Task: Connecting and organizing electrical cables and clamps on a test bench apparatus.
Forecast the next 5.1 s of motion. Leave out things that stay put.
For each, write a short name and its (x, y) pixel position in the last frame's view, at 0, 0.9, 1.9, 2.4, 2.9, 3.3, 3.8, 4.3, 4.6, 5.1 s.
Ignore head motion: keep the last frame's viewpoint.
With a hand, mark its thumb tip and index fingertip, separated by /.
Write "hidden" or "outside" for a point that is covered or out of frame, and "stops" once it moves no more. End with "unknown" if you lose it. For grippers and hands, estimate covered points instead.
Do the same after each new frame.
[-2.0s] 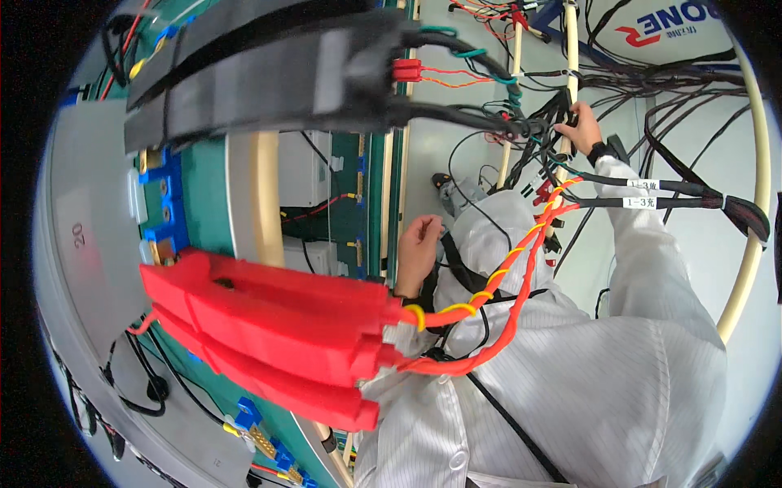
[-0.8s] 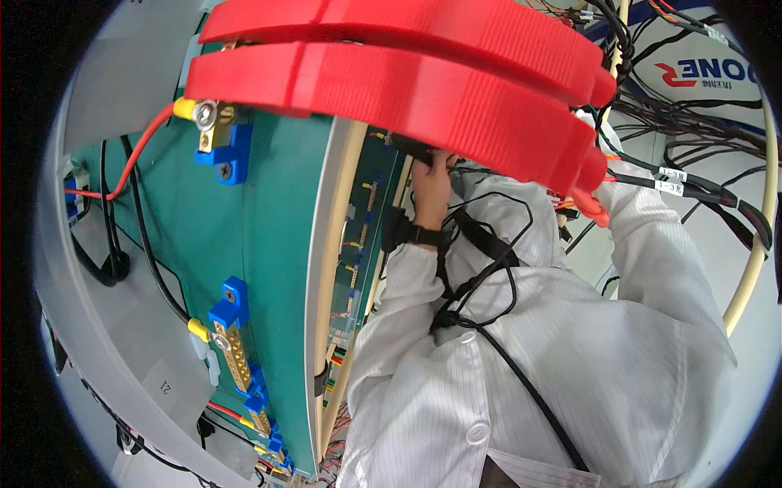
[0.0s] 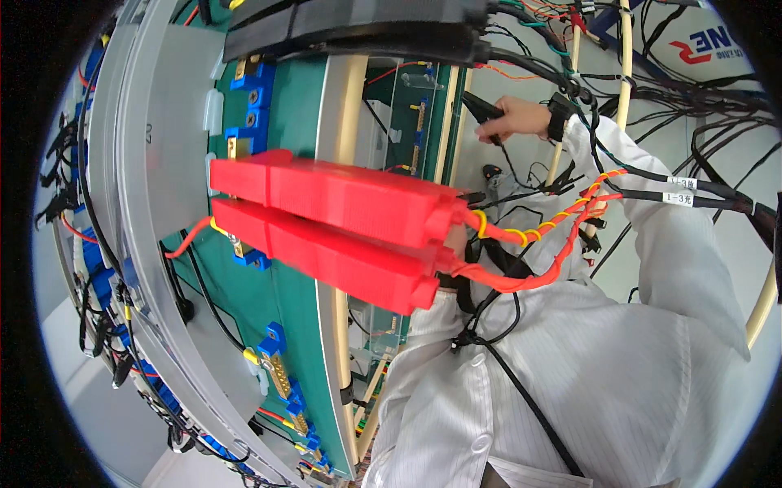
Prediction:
small black alligator clamp: (481, 107) hidden hidden hidden (453, 122) stops
small black alligator clamp: hidden (459, 197) hidden hidden (452, 132) stops
small red alligator clamp: (592, 191) (592, 191) (592, 191) (592, 191) (592, 191) (578, 183) (554, 171) (519, 154) (471, 192) (464, 186)
small red alligator clamp: hidden hidden hidden hidden hidden hidden hidden (488, 159) (468, 207) (480, 198)
left hand: (461, 198)/(466, 191) (466, 198)/(470, 190) (487, 154)/(493, 149) (455, 128)/(475, 137) (504, 183)/(502, 179) (504, 200)/(499, 199) (506, 200)/(502, 200) (503, 179)/(501, 170) (475, 202)/(484, 208) (499, 203)/(508, 206)
right hand: (481, 134)/(492, 139) (445, 129)/(456, 115) (491, 132)/(487, 156) (466, 133)/(474, 145) (590, 130)/(590, 132) (619, 216)/(610, 201) (626, 186)/(628, 192) (517, 203)/(521, 188) (507, 209)/(507, 194) (500, 242)/(490, 233)

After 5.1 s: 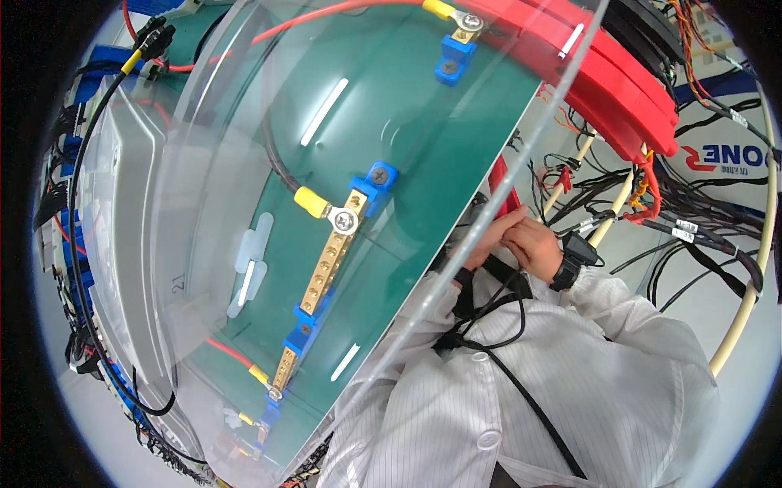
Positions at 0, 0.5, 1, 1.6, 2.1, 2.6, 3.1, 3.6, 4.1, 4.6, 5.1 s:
small red alligator clamp: (501, 181) (516, 162) (535, 141) (464, 150) (468, 152) stops
small red alligator clamp: (502, 201) (508, 179) (473, 199) (473, 221) (464, 199) (460, 179) (448, 166) (449, 171) (482, 165) (470, 160) (428, 280)
left hand: (520, 210)/(523, 218) (528, 185)/(528, 171) (482, 197)/(488, 193) (487, 224)/(493, 219) (483, 196)/(488, 190) (468, 183)/(485, 186) (470, 168)/(485, 177) (466, 168)/(484, 174) (461, 270)/(466, 265) (443, 282)/(451, 279) (452, 308)/(461, 297)
right hand: (509, 246)/(506, 233) (525, 169)/(518, 170) (528, 148)/(521, 155) (474, 158)/(478, 157) (493, 188)/(496, 176) (491, 188)/(486, 204) (480, 181)/(477, 185) (474, 185)/(476, 191) (488, 165)/(484, 177) (483, 165)/(482, 180) (667, 219)/(633, 211)

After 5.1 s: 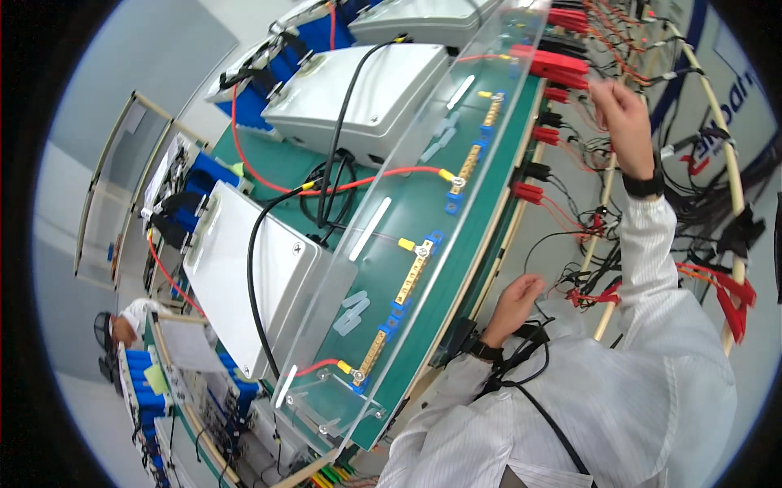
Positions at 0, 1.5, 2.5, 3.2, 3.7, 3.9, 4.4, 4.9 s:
large black alligator clamp: hidden (640, 183) hidden (615, 175) (578, 163) (563, 132) (515, 118) (535, 118)
large black alligator clamp: hidden (662, 191) (662, 249) (606, 189) (571, 187) (546, 217) (558, 235) (567, 202)
left hand: (538, 284)/(542, 280) (625, 227)/(627, 198) (651, 257)/(659, 236) (633, 204)/(609, 169) (596, 226)/(594, 214) (566, 209)/(568, 201) (575, 221)/(577, 216) (570, 184)/(586, 198)
right hand: (593, 85)/(593, 103) (677, 213)/(640, 169) (522, 3)/(538, 28) (617, 213)/(619, 172) (577, 216)/(584, 184) (567, 180)/(582, 164) (533, 143)/(552, 143) (527, 131)/(550, 101)

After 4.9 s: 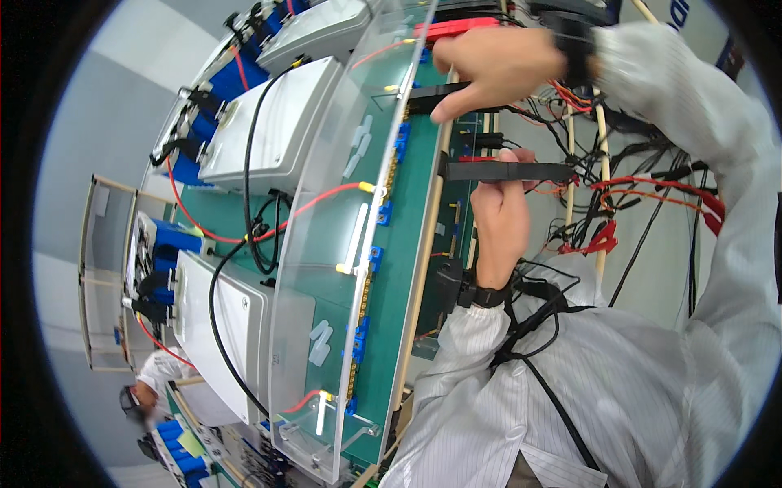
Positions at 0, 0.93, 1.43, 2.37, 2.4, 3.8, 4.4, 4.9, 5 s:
large black alligator clamp: (507, 172) (457, 113) (451, 113) (436, 123) stops
left hand: (505, 153)/(531, 160) (484, 105)/(529, 132) (463, 101)/(509, 116) (593, 286)/(597, 282) (591, 294)/(596, 289) (459, 397)/(438, 394) (444, 400)/(426, 396) (423, 394)/(408, 386) (421, 392)/(405, 383)
right hand: (444, 112)/(463, 71) (507, 106)/(534, 143) (487, 101)/(507, 141) (746, 248)/(745, 189) (741, 263)/(742, 204) (445, 413)/(406, 404) (418, 437)/(392, 431) (407, 431)/(408, 406) (400, 430)/(403, 403)

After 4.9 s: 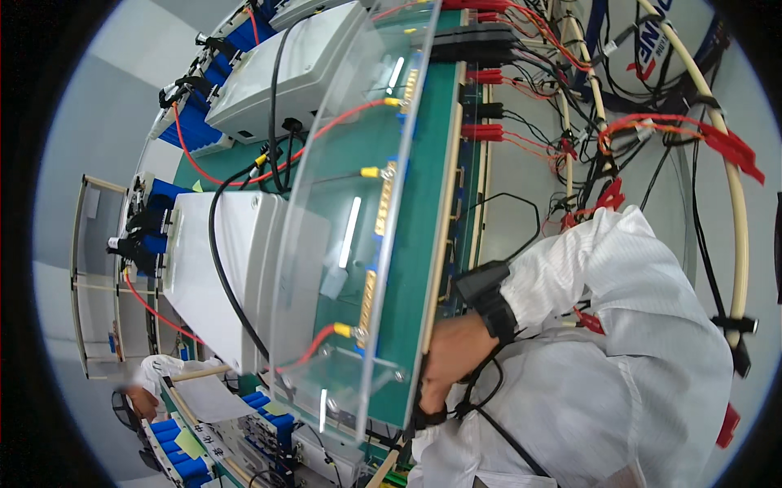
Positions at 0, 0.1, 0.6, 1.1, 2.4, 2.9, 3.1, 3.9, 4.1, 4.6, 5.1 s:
large red alligator clamp: (736, 149) (736, 149) (726, 136) (719, 126) (508, 89) (445, 81) (432, 85) (466, 77) stops
large red alligator clamp: (740, 162) (740, 162) (728, 150) (718, 140) (520, 257) (533, 244) (517, 222) (496, 121) (476, 104) (459, 95) (475, 90)
left hand: (443, 367)/(425, 359) (440, 364)/(423, 355) (437, 371)/(417, 378) (535, 372)/(530, 363) (533, 237)/(541, 219) (547, 225)/(565, 227) (529, 207)/(556, 215) (525, 124)/(545, 138) (503, 113)/(535, 129) (474, 80)/(519, 94) (552, 162)/(554, 171)
right hand: (438, 399)/(435, 371) (431, 398)/(430, 368) (551, 294)/(546, 257) (740, 153)/(732, 124) (532, 144)/(550, 139) (469, 111)/(489, 105) (456, 118)/(482, 105) (561, 111)/(567, 176) (530, 99)/(563, 145) (504, 89)/(526, 119) (525, 51)/(563, 58)

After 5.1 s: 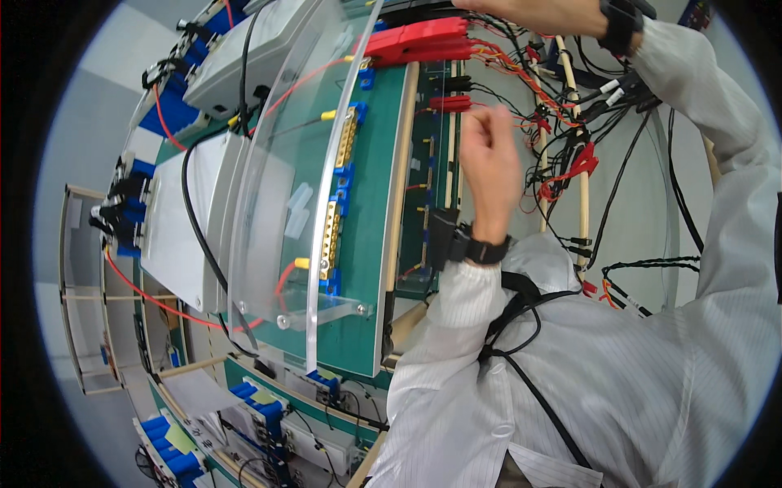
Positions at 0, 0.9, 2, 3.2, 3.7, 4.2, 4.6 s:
small black alligator clamp: hidden hidden hidden (479, 175) (474, 190) (468, 192) hidden
left hand: (498, 109)/(504, 120) (519, 206)/(515, 208) (495, 214)/(493, 212) (492, 181)/(482, 172) (477, 191)/(475, 186) (473, 189)/(474, 184) (467, 184)/(464, 180)
right hand: (454, 6)/(496, 12) (439, 17)/(444, 53) (575, 129)/(580, 117) (491, 171)/(473, 161) (453, 174)/(457, 174) (447, 173)/(448, 170) (464, 161)/(470, 160)

